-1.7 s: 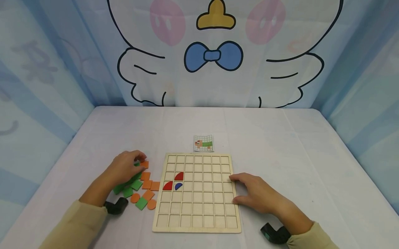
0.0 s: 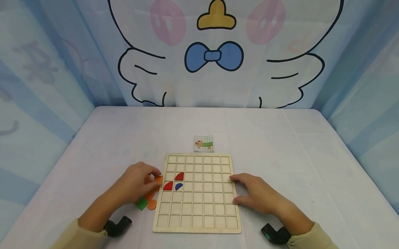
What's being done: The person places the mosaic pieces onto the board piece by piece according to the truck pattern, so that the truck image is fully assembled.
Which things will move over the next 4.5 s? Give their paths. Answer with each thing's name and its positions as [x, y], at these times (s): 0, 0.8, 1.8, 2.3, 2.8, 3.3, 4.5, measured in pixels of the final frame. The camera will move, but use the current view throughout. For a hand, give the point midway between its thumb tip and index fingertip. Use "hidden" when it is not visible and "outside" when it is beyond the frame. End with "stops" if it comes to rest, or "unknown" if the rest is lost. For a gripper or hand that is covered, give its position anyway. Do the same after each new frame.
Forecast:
orange square tile: [158, 180] [164, 191] [167, 196] stops
left hand: [162, 180] [168, 191] [169, 195] [170, 194] [161, 184] stops

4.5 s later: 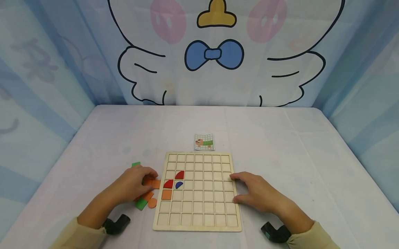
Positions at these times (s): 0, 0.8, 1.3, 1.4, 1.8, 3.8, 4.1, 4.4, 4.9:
orange square tile: [155, 184] [156, 183] [157, 180] [157, 179] [161, 180] [177, 195] stops
left hand: [158, 182] [159, 182] [160, 180] [160, 179] [164, 180] [180, 194] [180, 194] [181, 194] [168, 182]

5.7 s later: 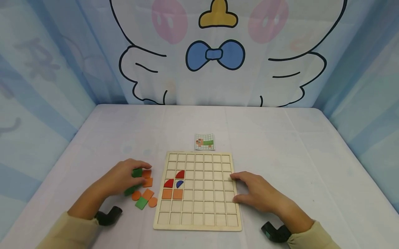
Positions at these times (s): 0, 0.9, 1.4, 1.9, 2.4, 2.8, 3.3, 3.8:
orange square tile: [147, 174] [147, 173] [148, 172] [148, 171] [150, 170] [156, 171] [170, 179] [180, 186]
left hand: [152, 174] [152, 172] [151, 171] [150, 171] [152, 170] [158, 171] [171, 179] [181, 186]

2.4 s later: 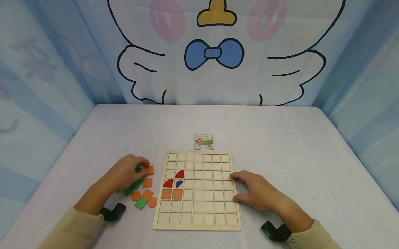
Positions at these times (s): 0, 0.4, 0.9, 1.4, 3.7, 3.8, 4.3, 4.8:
orange square tile: [149, 170] [155, 171] [169, 179] [179, 186] [187, 194] stops
left hand: [152, 171] [157, 171] [170, 179] [180, 186] [189, 192] [188, 193] [186, 189] [170, 183]

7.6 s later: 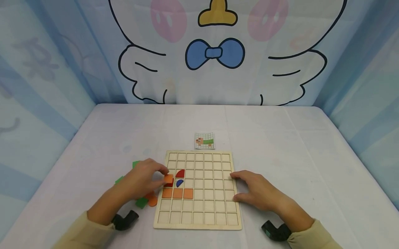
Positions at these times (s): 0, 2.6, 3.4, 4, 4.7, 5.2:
orange square tile: [168, 179] [188, 184] stops
left hand: [169, 178] [190, 182] [189, 180] [186, 180] [170, 178] [158, 179]

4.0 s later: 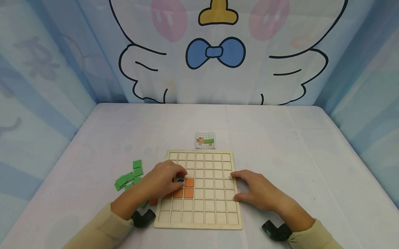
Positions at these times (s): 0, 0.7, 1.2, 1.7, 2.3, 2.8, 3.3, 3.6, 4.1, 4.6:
orange square tile: hidden hidden [149, 193] [149, 193] [149, 191] [150, 186] [151, 184] [152, 183] [153, 181] [157, 174]
left hand: [187, 179] [170, 177] [158, 178] [154, 184] [154, 187] [153, 184] [152, 183] [153, 182] [154, 181] [159, 175]

